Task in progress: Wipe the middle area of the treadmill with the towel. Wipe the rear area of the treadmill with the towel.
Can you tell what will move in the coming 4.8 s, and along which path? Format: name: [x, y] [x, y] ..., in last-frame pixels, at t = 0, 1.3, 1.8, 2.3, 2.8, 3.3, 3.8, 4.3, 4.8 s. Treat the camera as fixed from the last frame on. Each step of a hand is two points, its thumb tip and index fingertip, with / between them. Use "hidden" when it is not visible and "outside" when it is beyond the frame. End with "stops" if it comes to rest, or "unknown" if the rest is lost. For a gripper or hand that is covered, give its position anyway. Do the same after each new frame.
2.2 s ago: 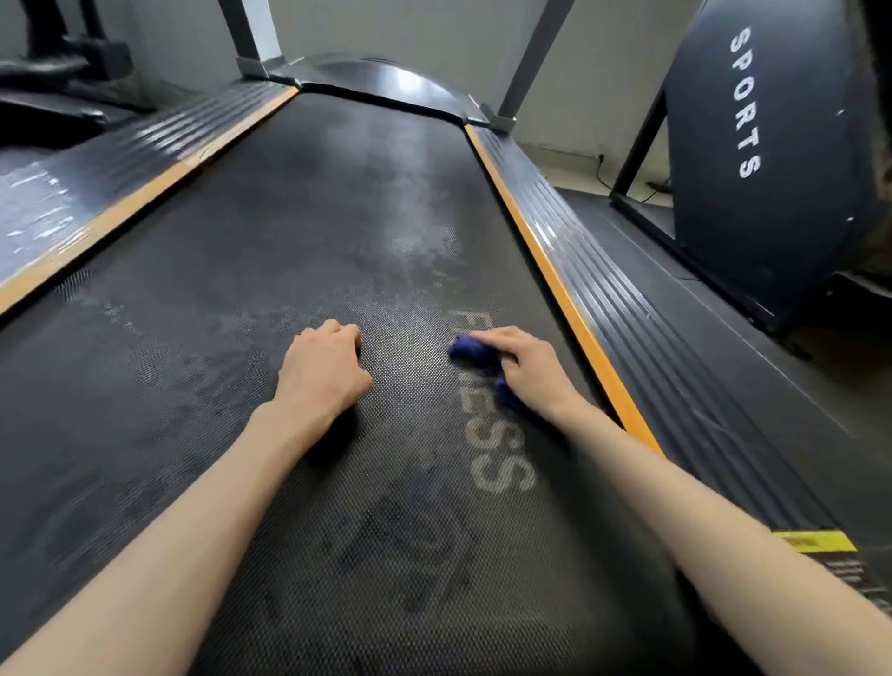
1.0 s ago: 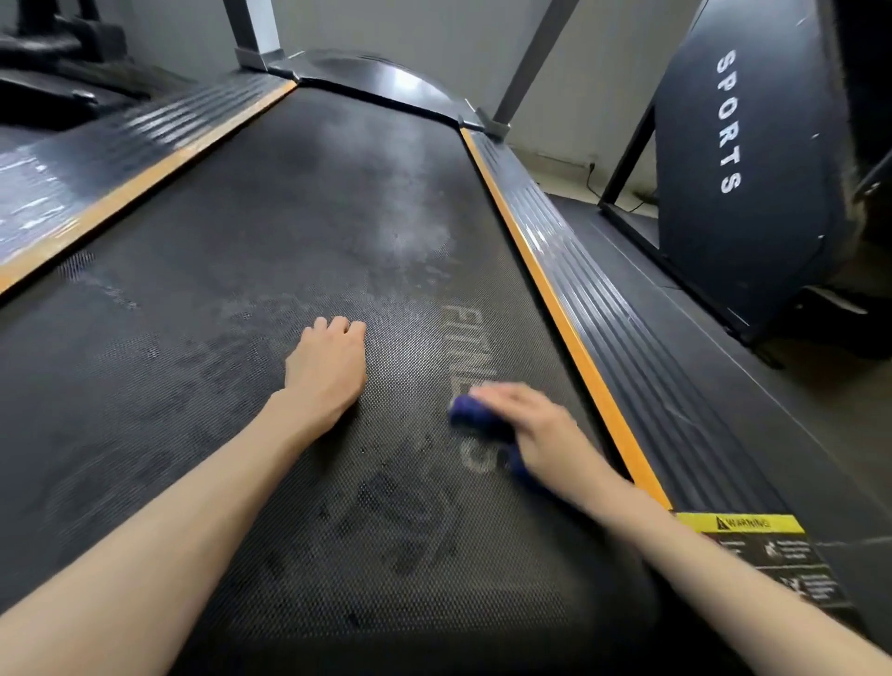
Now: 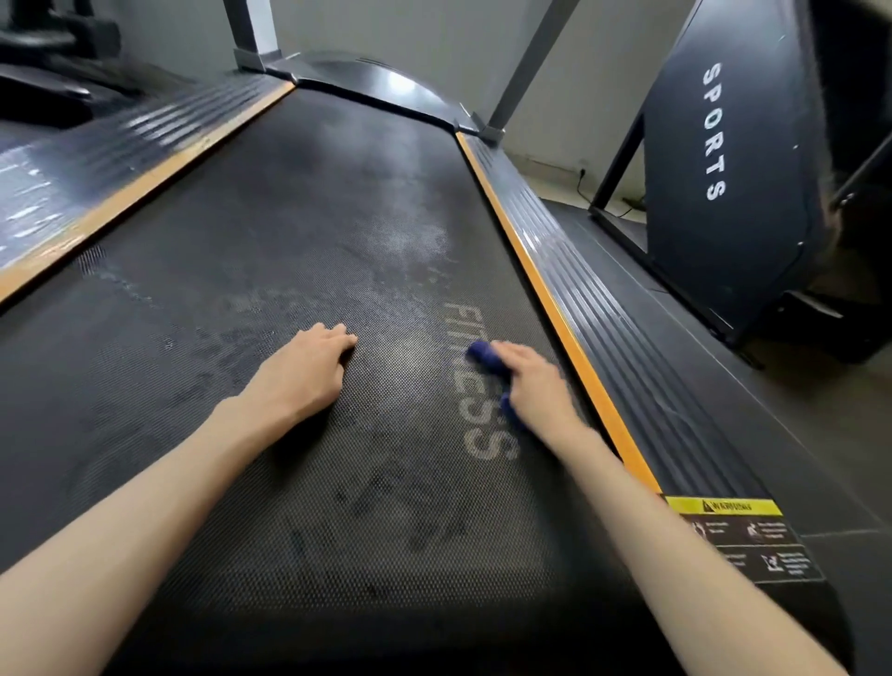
blue towel: [496, 371] [361, 371] [361, 389] [370, 344] [289, 310] [158, 323] [120, 362] [139, 304] [129, 302]
left hand: [335, 354]/[357, 327] [333, 329]/[356, 324] [391, 352]/[389, 346] [363, 351]/[370, 357] [301, 308]/[311, 306] [154, 302]/[158, 304] [123, 334]/[132, 322] [143, 278]/[157, 272] [124, 277]/[146, 269]
right hand: [516, 386]/[492, 344] [337, 323]/[352, 310] [431, 335]/[442, 311] [426, 338]/[431, 316] [427, 338]/[430, 316] [427, 339]/[431, 319] [275, 321]/[272, 298] [272, 320]/[267, 292] [273, 320]/[266, 291]

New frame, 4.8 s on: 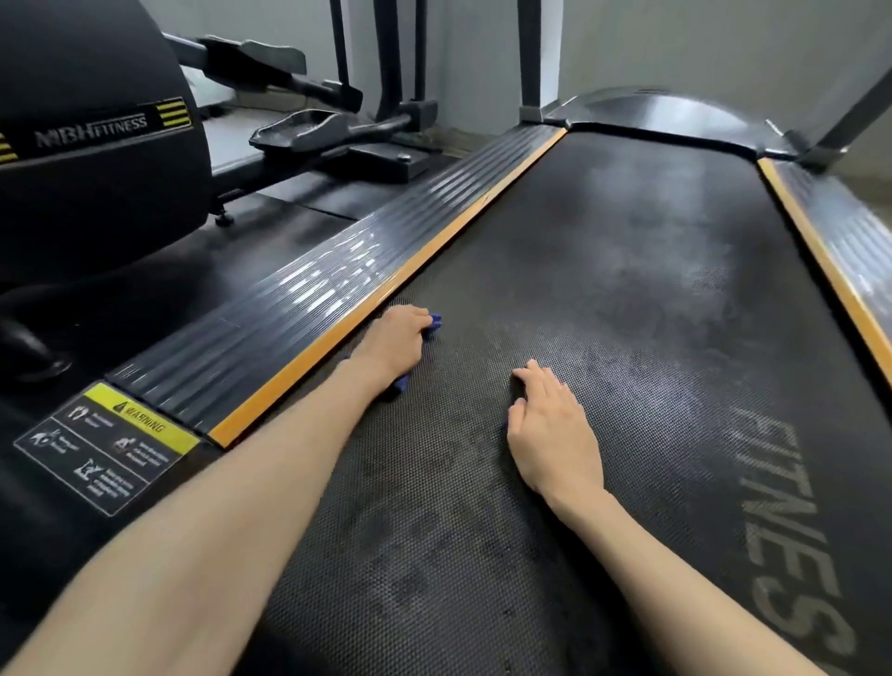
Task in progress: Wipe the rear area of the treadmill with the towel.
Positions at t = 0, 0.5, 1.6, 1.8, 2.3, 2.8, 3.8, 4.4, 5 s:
blue towel: [410, 348] [403, 400] [395, 400] [425, 471] [423, 450] [433, 386] [525, 477] [521, 411] [476, 467]
left hand: [411, 329]/[426, 321] [424, 387]/[442, 379] [406, 373]/[432, 361] [442, 473]/[469, 462] [437, 444]/[464, 422] [434, 364]/[453, 355] [548, 481]/[580, 474] [531, 388]/[563, 380] [491, 419]/[503, 383]
right hand: [521, 396]/[519, 362] [522, 399]/[521, 366] [528, 399]/[522, 367] [526, 400]/[523, 368] [527, 399]/[524, 366] [623, 419]/[630, 385] [626, 428]/[634, 399] [623, 428]/[633, 400] [632, 433]/[624, 392]

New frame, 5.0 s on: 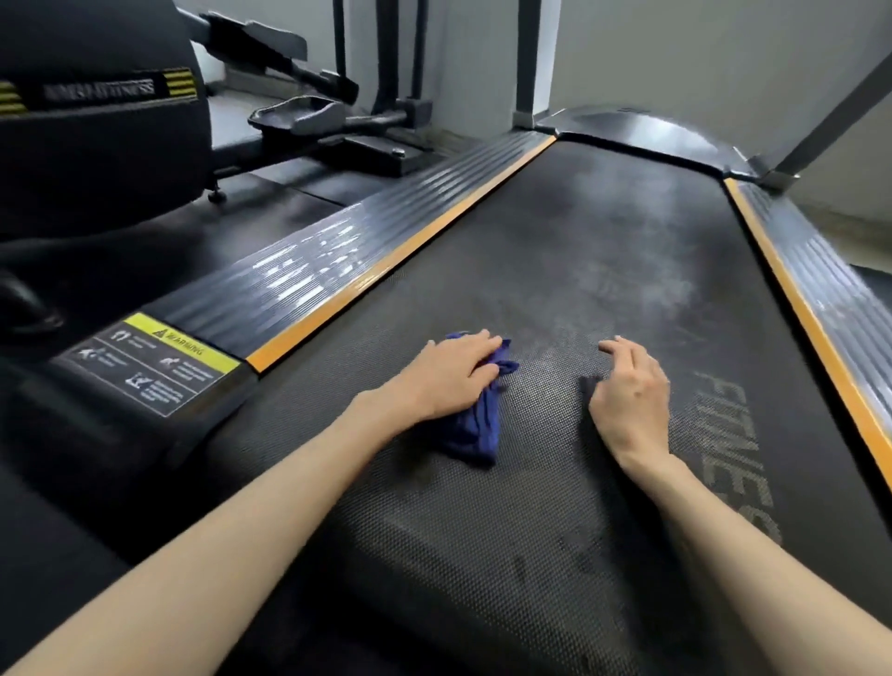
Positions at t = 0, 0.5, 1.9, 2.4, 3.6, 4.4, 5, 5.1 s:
blue towel: [475, 404] [441, 342] [505, 440] [464, 455] [373, 459] [729, 509] [755, 568] [734, 560]
left hand: [492, 360]/[501, 334] [236, 378]/[292, 391] [238, 416]/[291, 432] [250, 414]/[288, 432] [258, 415]/[279, 426] [417, 430]/[452, 424] [421, 413]/[451, 433] [425, 413]/[451, 431]
right hand: [609, 380]/[603, 347] [431, 316]/[426, 295] [503, 446]/[505, 392] [466, 460]/[458, 390] [353, 456]/[364, 396] [734, 521]/[731, 445] [764, 561]/[750, 487] [739, 541]/[745, 492]

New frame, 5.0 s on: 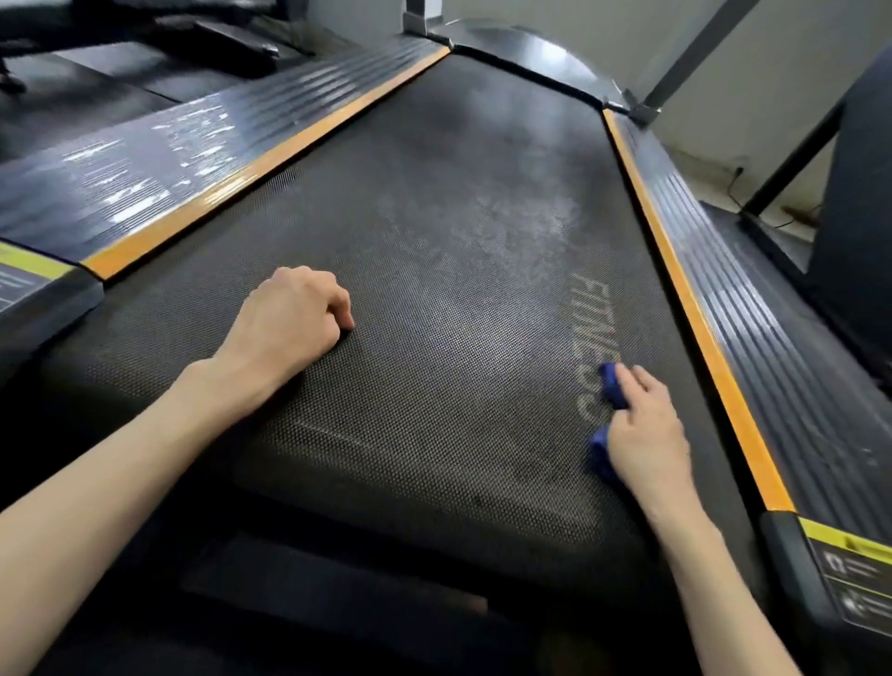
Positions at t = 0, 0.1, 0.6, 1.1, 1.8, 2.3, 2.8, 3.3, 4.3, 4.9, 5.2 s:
blue towel: [612, 418] [597, 415] [527, 419] [372, 356] [428, 386] [405, 318] [363, 242] [536, 277] [629, 316] [625, 310] [540, 352]
left hand: [320, 316]/[353, 331] [324, 316]/[353, 331] [321, 316]/[352, 332] [326, 308]/[351, 314] [325, 317]/[354, 327] [357, 296]/[366, 288] [364, 301]/[360, 307] [362, 310]/[364, 303] [500, 317]/[500, 318] stops
right hand: [618, 410]/[611, 358] [602, 399]/[607, 363] [535, 411]/[526, 358] [352, 361]/[361, 295] [445, 388]/[418, 332] [397, 310]/[369, 269] [365, 233]/[346, 211] [532, 251]/[527, 242] [639, 309]/[613, 283] [630, 302]/[609, 277] [559, 372]/[523, 346]

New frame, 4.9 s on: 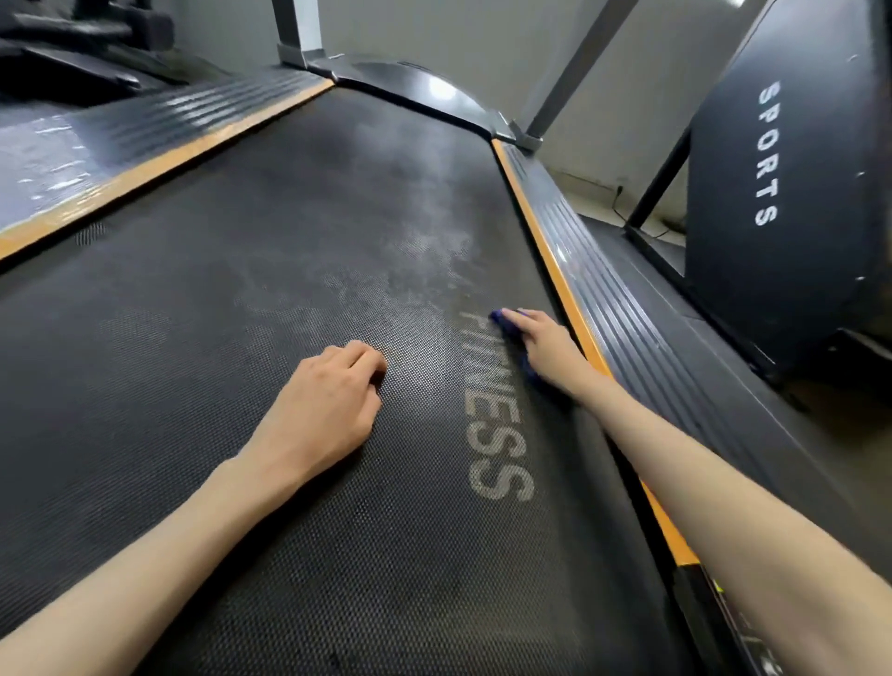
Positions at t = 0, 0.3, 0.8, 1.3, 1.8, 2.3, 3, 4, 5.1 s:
blue towel: [523, 346] [425, 419] [451, 362] [449, 332] [447, 325] [434, 312] [459, 345] [523, 426] [566, 516]
left hand: [376, 383]/[380, 380] [375, 384]/[380, 378] [379, 385]/[382, 376] [375, 398]/[374, 396] [377, 396]/[376, 394] [377, 397]/[379, 391] [375, 397]/[375, 393] [372, 395]/[374, 375] [267, 425]/[299, 390]
right hand: [526, 337]/[503, 312] [449, 438]/[403, 415] [453, 353]/[420, 328] [450, 319]/[420, 289] [456, 319]/[428, 290] [438, 303]/[416, 283] [473, 338]/[439, 310] [548, 430]/[507, 378] [582, 528]/[571, 460]

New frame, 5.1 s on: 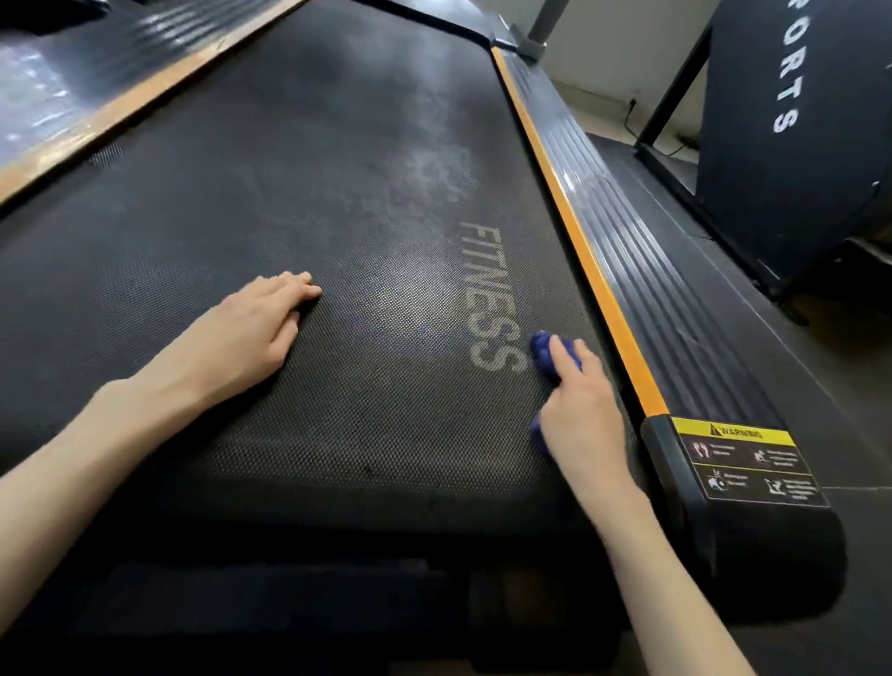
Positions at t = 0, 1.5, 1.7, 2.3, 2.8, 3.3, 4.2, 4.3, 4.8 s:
blue towel: [552, 383] [422, 386] [410, 373] [493, 372] [513, 313] [533, 285] [517, 382] [477, 384] [480, 366]
left hand: [291, 315]/[315, 287] [286, 323]/[311, 286] [286, 323]/[308, 289] [285, 328]/[306, 290] [284, 329]/[305, 291] [285, 330]/[302, 298] [290, 314]/[310, 280] [274, 304]/[298, 274] [259, 310]/[279, 285]
right hand: [564, 389]/[558, 340] [444, 352]/[480, 335] [385, 367]/[437, 362] [469, 332]/[484, 301] [496, 286]/[501, 263] [520, 265]/[514, 244] [518, 355]/[527, 303] [469, 355]/[467, 309] [472, 346]/[467, 296]

